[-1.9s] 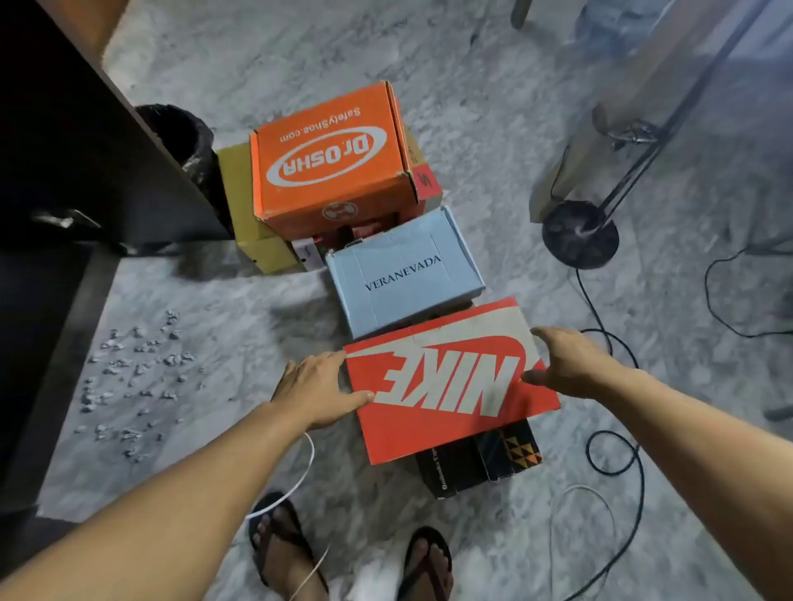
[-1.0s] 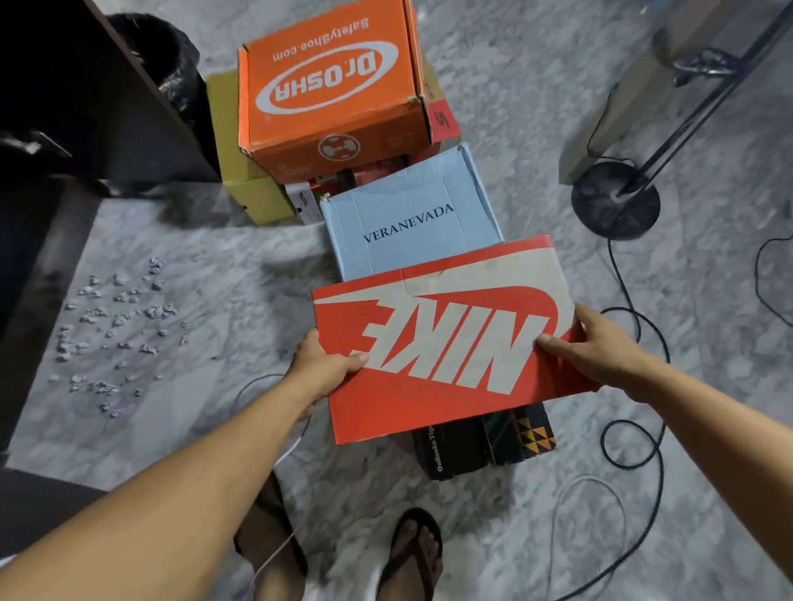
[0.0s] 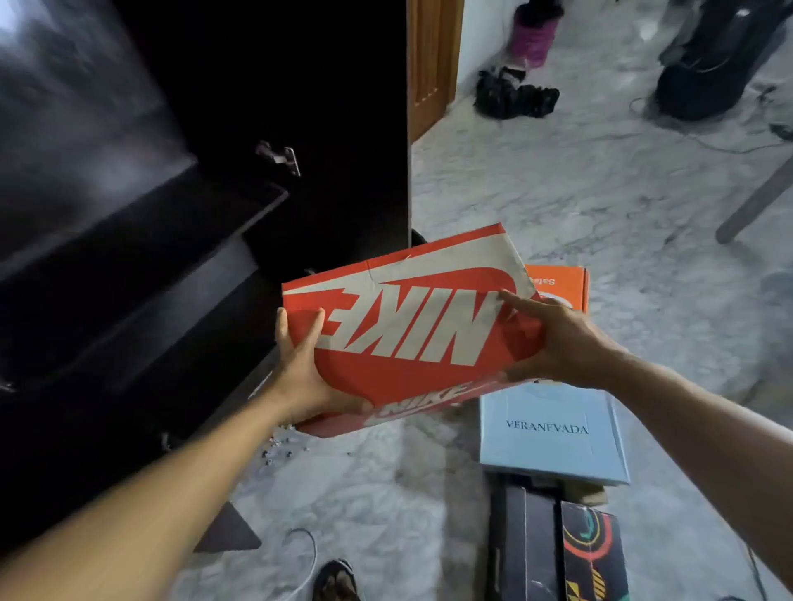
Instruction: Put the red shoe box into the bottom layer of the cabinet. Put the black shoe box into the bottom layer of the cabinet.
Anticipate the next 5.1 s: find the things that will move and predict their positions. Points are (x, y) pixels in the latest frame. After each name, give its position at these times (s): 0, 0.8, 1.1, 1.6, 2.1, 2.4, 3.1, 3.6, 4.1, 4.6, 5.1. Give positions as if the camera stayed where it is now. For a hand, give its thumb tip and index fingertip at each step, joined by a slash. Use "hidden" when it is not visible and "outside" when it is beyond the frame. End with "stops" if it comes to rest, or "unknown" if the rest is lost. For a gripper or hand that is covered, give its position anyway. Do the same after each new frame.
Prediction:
red Nike shoe box: (411, 330) (252, 289) (253, 306) (253, 317) (248, 310) (243, 304) (251, 311) stops
black Foamies shoe box: (592, 551) (592, 551) (592, 551) (592, 551) (592, 551) (592, 551) (592, 551) (592, 551) (592, 551) outside outside
left hand: (377, 410)/(316, 305) (252, 354)/(192, 298) (256, 359)/(211, 314) (257, 353)/(231, 337) (250, 323)/(227, 319) (242, 314)/(227, 318) (297, 317)/(290, 311) (401, 366)/(398, 346) (494, 507)/(481, 492) (559, 548)/(581, 522) (604, 563)/(620, 531)
right hand: (498, 380)/(495, 291) (334, 301)/(328, 251) (317, 316)/(313, 275) (295, 312)/(287, 285) (287, 289)/(283, 283) (283, 279)/(281, 279) (309, 301)/(307, 292) (415, 350)/(413, 333) (548, 515)/(558, 511) outside/(594, 598) outside

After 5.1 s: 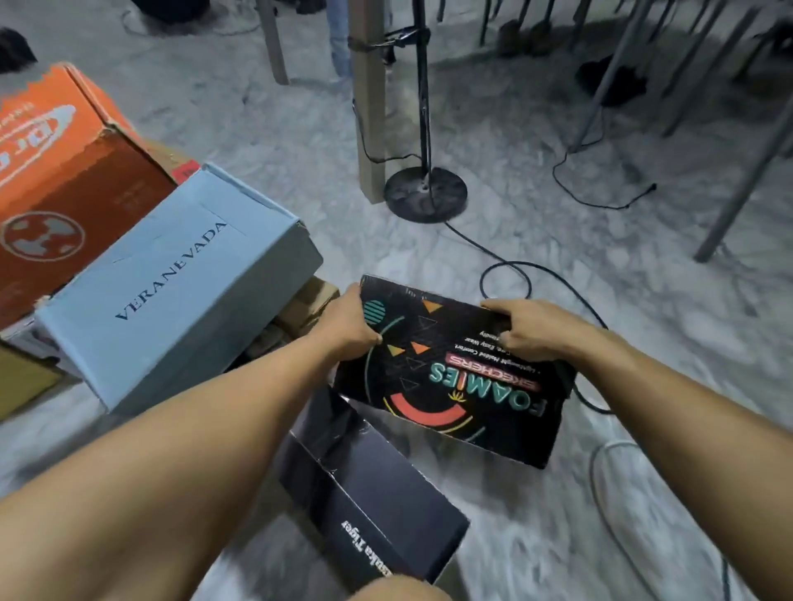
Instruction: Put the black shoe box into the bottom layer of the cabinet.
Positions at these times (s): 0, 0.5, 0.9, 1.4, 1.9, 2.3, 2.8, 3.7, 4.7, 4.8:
black Foamies shoe box: (452, 372) (463, 371) (468, 344) (434, 106) outside outside outside hidden hidden hidden
left hand: (381, 339)/(367, 296) (413, 386)/(401, 320) (401, 384)/(394, 297) (365, 138)/(326, 69) outside outside unknown
right hand: (502, 337)/(474, 314) (497, 383)/(527, 329) (528, 408)/(544, 327) (508, 151)/(522, 81) (126, 3)/outside outside outside outside outside outside

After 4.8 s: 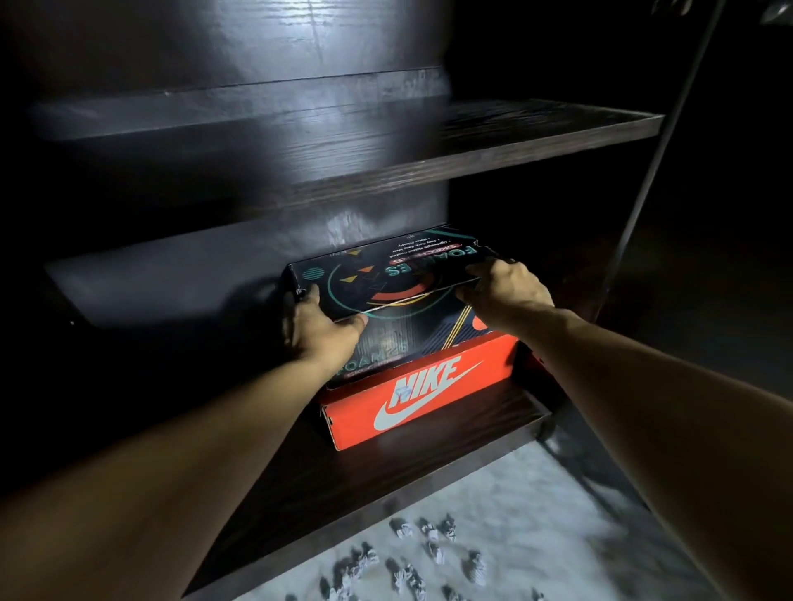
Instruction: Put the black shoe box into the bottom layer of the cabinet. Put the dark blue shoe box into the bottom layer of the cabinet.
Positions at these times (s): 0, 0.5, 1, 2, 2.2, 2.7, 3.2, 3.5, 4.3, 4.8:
black Foamies shoe box: (396, 300) (413, 381) stops
left hand: (362, 309)/(312, 282) (588, 462)/(534, 416) unknown
right hand: (457, 286)/(464, 266) (664, 411)/(664, 388) unknown

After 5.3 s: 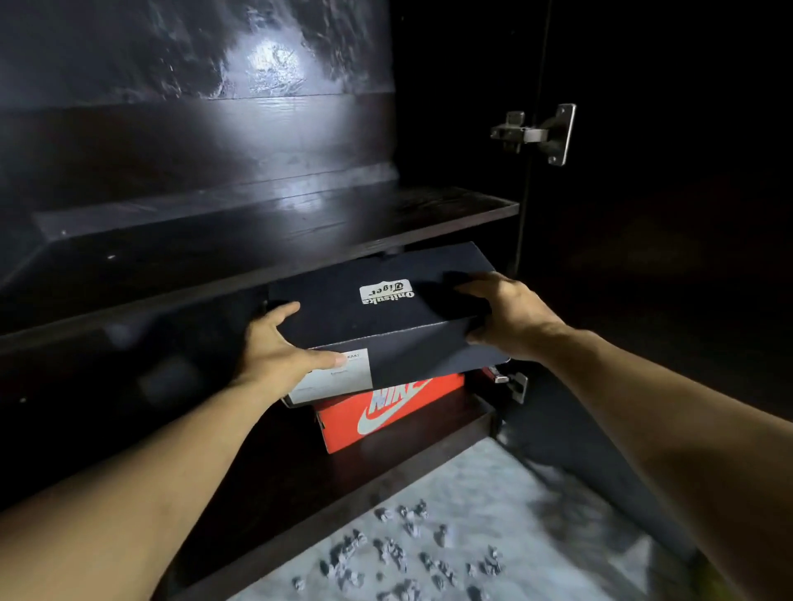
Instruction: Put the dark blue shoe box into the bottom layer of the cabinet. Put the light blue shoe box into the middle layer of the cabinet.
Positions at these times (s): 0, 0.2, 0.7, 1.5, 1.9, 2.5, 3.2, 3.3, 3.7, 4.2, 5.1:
dark blue Onitsuka Tiger shoe box: (387, 320) (374, 309) (375, 299) (369, 288) (376, 298) stops
light blue Veranevada shoe box: hidden hidden hidden hidden hidden hidden hidden hidden hidden outside (417, 149)
left hand: (348, 360)/(302, 305) (340, 332)/(301, 293) (329, 305)/(301, 281) (309, 329)/(347, 283) (387, 419)/(388, 386) outside unknown
right hand: (468, 340)/(454, 283) (445, 312)/(430, 270) (426, 277)/(417, 255) (401, 309)/(389, 256) (480, 349)/(478, 307) unknown

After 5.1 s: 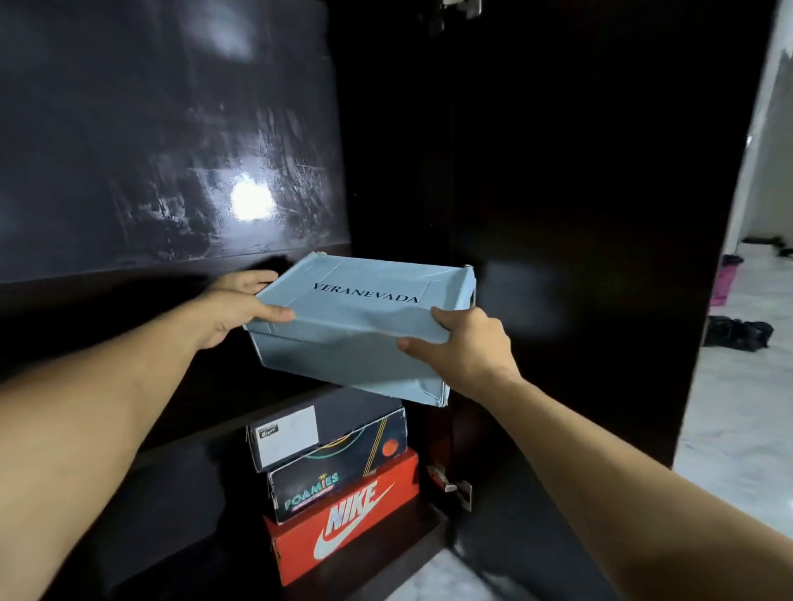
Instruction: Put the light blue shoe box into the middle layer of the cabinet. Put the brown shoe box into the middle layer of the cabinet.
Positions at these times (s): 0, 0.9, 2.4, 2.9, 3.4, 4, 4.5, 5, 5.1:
light blue Veranevada shoe box: (362, 322) (350, 300) hidden hidden hidden hidden hidden hidden hidden
left hand: (291, 321)/(280, 280) (337, 286)/(325, 292) outside outside unknown
right hand: (396, 336)/(427, 314) (368, 318)/(364, 286) outside unknown

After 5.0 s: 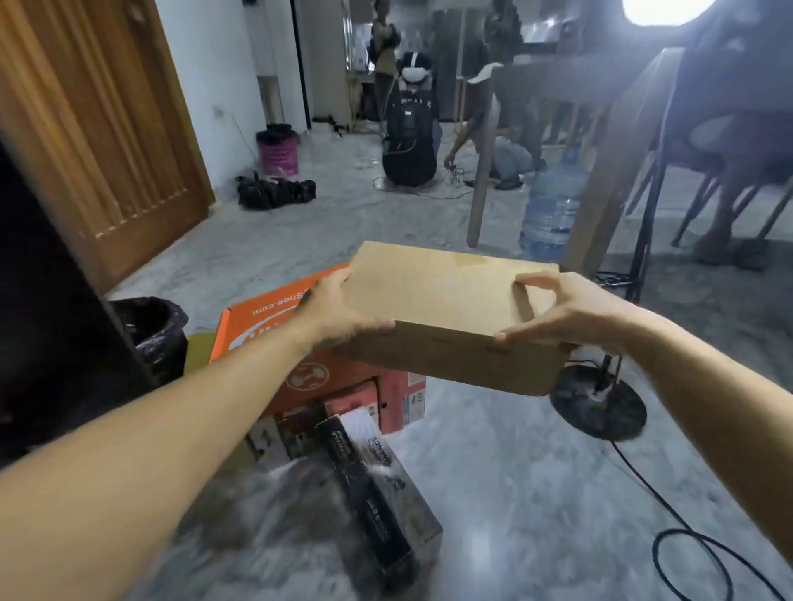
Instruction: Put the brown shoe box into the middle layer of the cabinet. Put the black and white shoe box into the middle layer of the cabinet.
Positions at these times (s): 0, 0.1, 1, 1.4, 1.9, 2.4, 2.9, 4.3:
brown cardboard shoe box: (449, 312) (408, 299) outside outside outside outside outside hidden
left hand: (391, 324)/(370, 278) (355, 312)/(322, 260) outside outside outside outside outside (305, 488)/(299, 465)
right hand: (493, 337)/(508, 277) (456, 329)/(469, 262) outside outside outside outside outside (348, 519)/(375, 478)

